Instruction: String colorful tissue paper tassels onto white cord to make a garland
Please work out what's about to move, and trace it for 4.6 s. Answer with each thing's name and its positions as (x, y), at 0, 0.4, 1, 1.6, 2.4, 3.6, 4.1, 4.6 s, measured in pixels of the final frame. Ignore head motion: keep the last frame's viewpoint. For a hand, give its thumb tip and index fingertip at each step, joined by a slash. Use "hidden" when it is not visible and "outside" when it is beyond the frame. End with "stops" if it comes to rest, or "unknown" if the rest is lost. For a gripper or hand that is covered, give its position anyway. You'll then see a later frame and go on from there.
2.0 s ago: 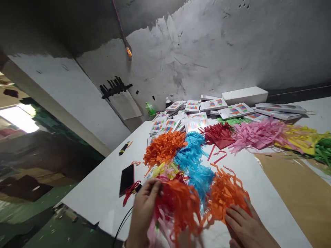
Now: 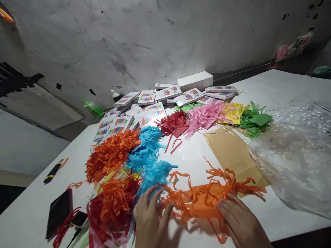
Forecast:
orange fringed tissue paper sheet: (203, 201) (207, 200) (203, 201) (202, 210) (203, 205) (204, 203) (202, 209) (199, 208)
left hand: (172, 205)/(168, 193) (197, 207)/(206, 207) (195, 213)/(205, 213) (187, 207)/(192, 201) (207, 236)/(206, 217) (198, 210)/(199, 201) (188, 209)/(192, 216) (190, 208)/(192, 208)
right hand: (233, 217)/(216, 208) (233, 214)/(219, 196) (237, 227)/(216, 214) (223, 225)/(210, 217) (218, 215)/(210, 204) (213, 212)/(205, 212) (213, 202)/(213, 207) (209, 210)/(205, 214)

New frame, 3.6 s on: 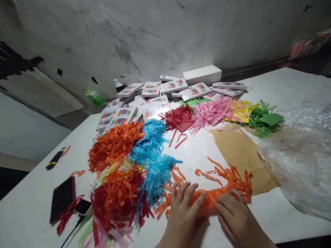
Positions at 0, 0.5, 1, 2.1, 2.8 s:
orange fringed tissue paper sheet: (209, 199) (206, 204) (204, 204) (205, 210) (212, 213)
left hand: (204, 206)/(205, 197) (192, 204)/(197, 211) (195, 203)/(196, 203) (194, 204)/(199, 210) (199, 211)/(201, 219)
right hand: (220, 209)/(210, 208) (219, 199)/(218, 204) (216, 207)/(210, 210) (222, 210)/(212, 209) (232, 215)/(221, 216)

